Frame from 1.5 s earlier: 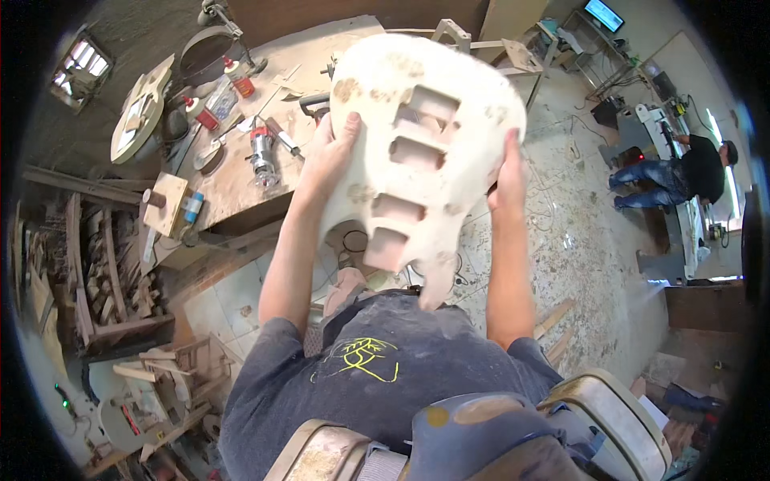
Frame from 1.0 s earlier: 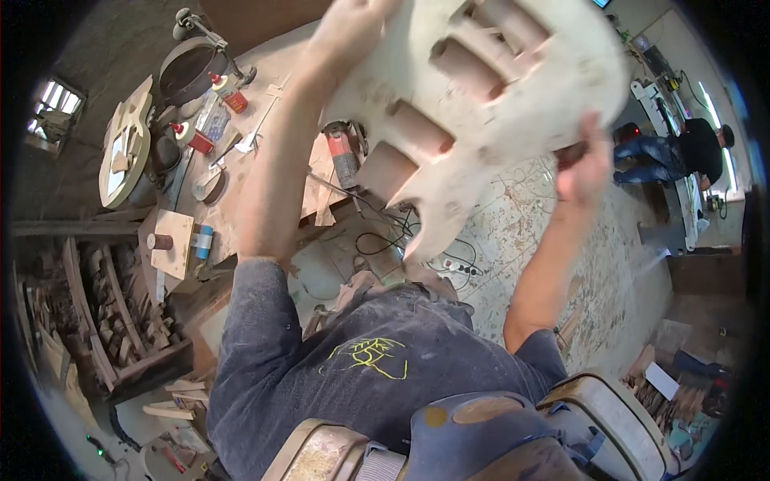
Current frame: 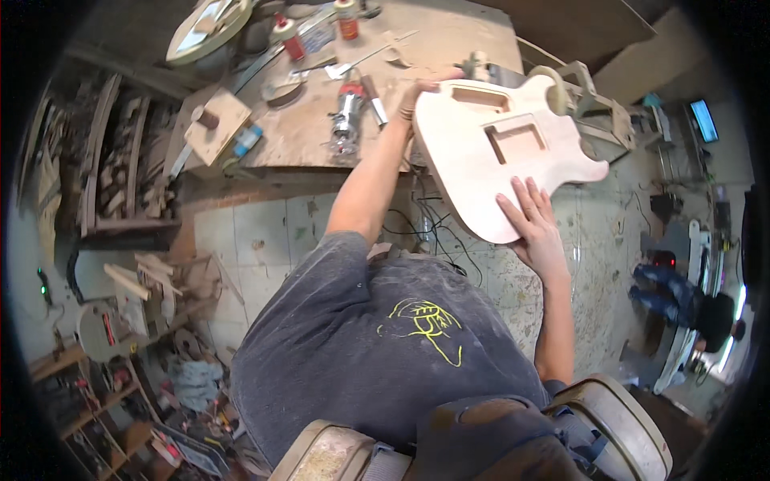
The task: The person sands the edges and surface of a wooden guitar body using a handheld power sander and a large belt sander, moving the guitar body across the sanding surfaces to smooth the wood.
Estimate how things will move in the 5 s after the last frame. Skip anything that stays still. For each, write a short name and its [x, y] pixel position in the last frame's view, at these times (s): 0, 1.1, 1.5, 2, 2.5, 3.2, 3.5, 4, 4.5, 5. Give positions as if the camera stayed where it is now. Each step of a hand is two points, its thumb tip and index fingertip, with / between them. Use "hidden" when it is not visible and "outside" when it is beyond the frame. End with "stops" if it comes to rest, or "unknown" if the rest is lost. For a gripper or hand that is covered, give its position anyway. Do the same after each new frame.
pale wooden guitar body with routed cavities: [499, 154] [506, 147] [506, 147] [506, 147] [506, 147] [513, 150] [516, 149] [516, 131] [514, 132] [489, 115]
red and silver handheld trim router: [348, 114] [332, 112] [307, 153] [444, 294] [542, 386] [507, 375] [503, 372] [515, 358] [534, 364] [534, 364]
left hand: [435, 84]/[463, 76] [348, 109]/[337, 112] [316, 151]/[308, 124] [440, 308]/[450, 273] [541, 379]/[556, 351] [429, 187]/[498, 167] [439, 186]/[504, 175] [504, 207]/[541, 164] [527, 195]/[532, 148] [468, 87]/[467, 89]
right hand: [514, 234]/[498, 198] [523, 340]/[526, 335] [493, 318]/[491, 312] [407, 340]/[429, 295] [526, 371]/[536, 354] [503, 374]/[514, 358] [501, 370]/[510, 356] [513, 353]/[521, 341] [529, 358]/[539, 348] [529, 359]/[537, 348]

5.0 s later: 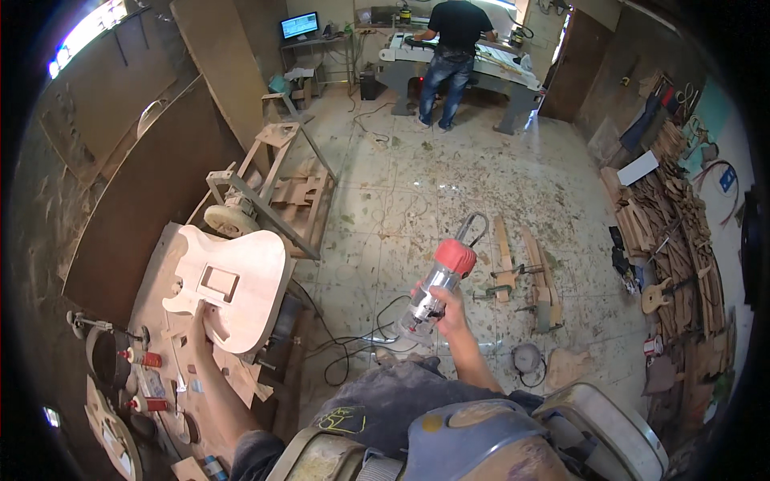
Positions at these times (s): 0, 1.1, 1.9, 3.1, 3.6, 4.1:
pale wooden guitar body with routed cavities: [229, 286] [228, 294] [233, 289] [202, 297] stops
red and silver handheld trim router: [439, 283] [416, 280] [401, 228] [299, 207] [305, 200] [297, 208]
left hand: [201, 301]/[206, 299] [225, 313]/[235, 311] [223, 322]/[232, 316] [300, 197]/[307, 153] [311, 183]/[327, 152] [294, 192]/[316, 162]
right hand: [431, 289]/[428, 276] [404, 291]/[400, 275] [391, 234]/[385, 219] [290, 230]/[288, 194] [298, 228]/[288, 181] [293, 238]/[280, 191]

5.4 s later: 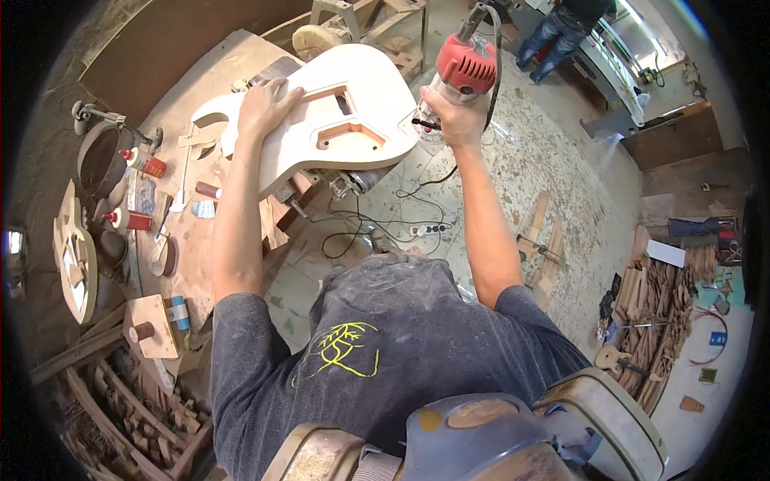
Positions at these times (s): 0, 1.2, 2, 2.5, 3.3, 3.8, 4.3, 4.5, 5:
red and silver handheld trim router: [455, 89] [443, 62] [427, 39] [417, 26] [390, 8] [370, 5] [347, 5] [331, 8] [505, 3]
left hand: [302, 91]/[283, 81] [302, 95]/[282, 85] [301, 98]/[282, 87] [301, 98]/[283, 87] [302, 99]/[285, 89] [303, 100]/[285, 90] [303, 101]/[284, 91] [304, 102]/[282, 94] [311, 112]/[287, 84]
right hand: [422, 93]/[442, 78] [412, 66]/[432, 60] [400, 41]/[417, 33] [388, 32]/[406, 18] [366, 17]/[383, 1] [348, 13]/[357, 10] [321, 22]/[332, 11] [312, 19]/[324, 4] outside

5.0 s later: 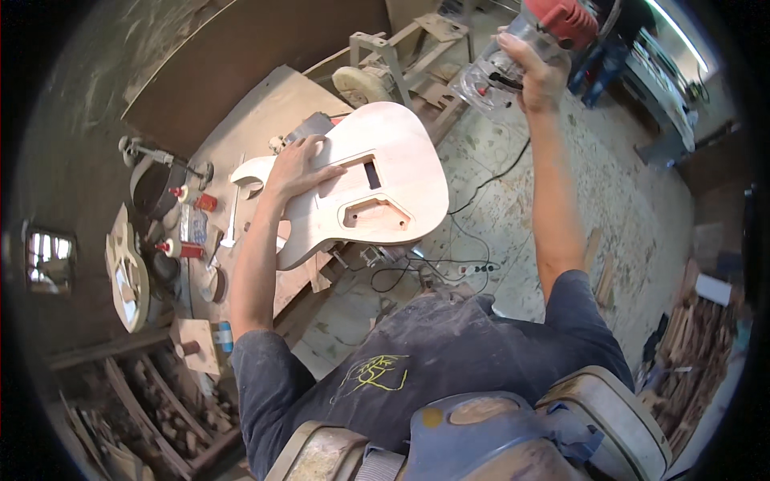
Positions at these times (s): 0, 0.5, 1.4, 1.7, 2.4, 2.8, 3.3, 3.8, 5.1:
pale wooden guitar body with routed cavities: [349, 180] [345, 187] [368, 189] [369, 191] stops
red and silver handheld trim router: [532, 46] [553, 138] [479, 220] [487, 214] [467, 194] [456, 181] [447, 160] [453, 139] [460, 85]
left hand: [343, 173]/[320, 141] [332, 182]/[295, 158] [351, 188]/[300, 168] [351, 186]/[300, 165] [356, 189]/[303, 168] [357, 190]/[304, 169] [357, 190]/[306, 168] [357, 194]/[304, 171] [352, 200]/[300, 176]
right hand: [507, 40]/[510, 29] [520, 139]/[532, 123] [445, 223]/[464, 201] [445, 223]/[464, 201] [433, 205]/[450, 180] [420, 190]/[438, 172] [412, 167]/[435, 157] [420, 144]/[443, 132] [428, 92]/[453, 77]

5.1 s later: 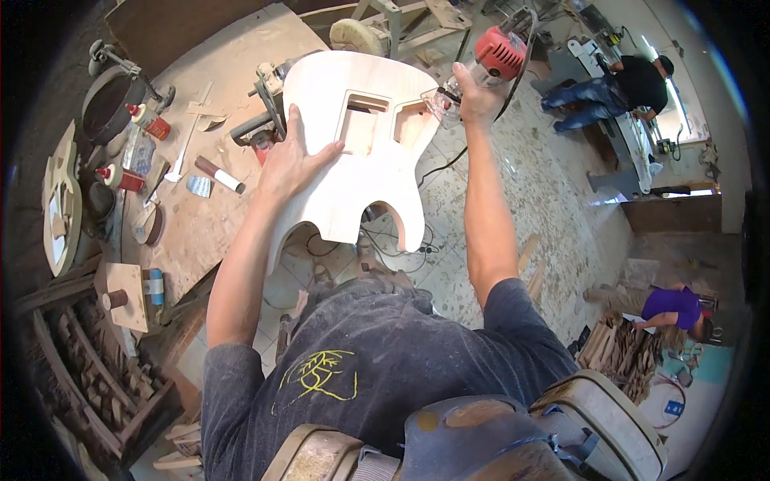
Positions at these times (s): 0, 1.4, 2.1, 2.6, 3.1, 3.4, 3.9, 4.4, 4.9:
pale wooden guitar body with routed cavities: [355, 147] [341, 144] [340, 125] [342, 122] [344, 122] stops
red and silver handheld trim router: [485, 71] [439, 15] [563, 109] [491, 109] [453, 105] [450, 98] [454, 96] [472, 99] [491, 111]
left hand: [341, 146]/[285, 110] [313, 155]/[277, 146] [333, 148]/[329, 155] [314, 150]/[302, 177] [315, 91]/[278, 66] [312, 92]/[282, 65] stops
right hand: [454, 66]/[480, 62] [425, 6]/[430, 5] [538, 102]/[543, 86] [459, 114]/[481, 92] [422, 106]/[442, 85] [416, 100]/[439, 83] [423, 95]/[445, 83] [441, 97]/[463, 90] [459, 105]/[480, 103]

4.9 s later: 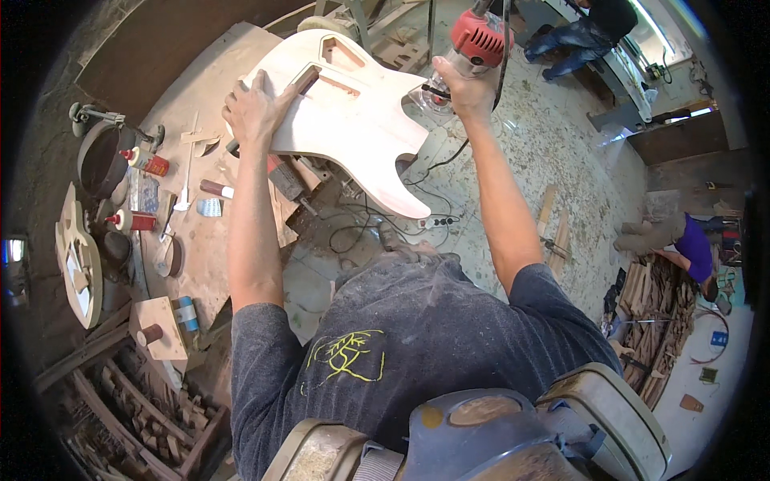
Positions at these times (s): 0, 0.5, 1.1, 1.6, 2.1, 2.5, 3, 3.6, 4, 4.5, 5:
pale wooden guitar body with routed cavities: [336, 109] [336, 109] [335, 111] [333, 112] [333, 114] [330, 115] [321, 116] [321, 103] [329, 99] stops
red and silver handheld trim router: [466, 60] [479, 67] [483, 63] [480, 56] [458, 43] [441, 33] [471, 18] [531, 77] [462, 76] [451, 77] [452, 81]
right hand: [433, 62]/[453, 56] [448, 63]/[469, 64] [455, 60]/[474, 60] [452, 53]/[470, 49] [433, 43]/[442, 38] [415, 37]/[425, 27] [451, 11]/[457, 3] [505, 74]/[508, 57] [436, 83]/[450, 59] [425, 83]/[440, 57] [423, 86]/[436, 71]

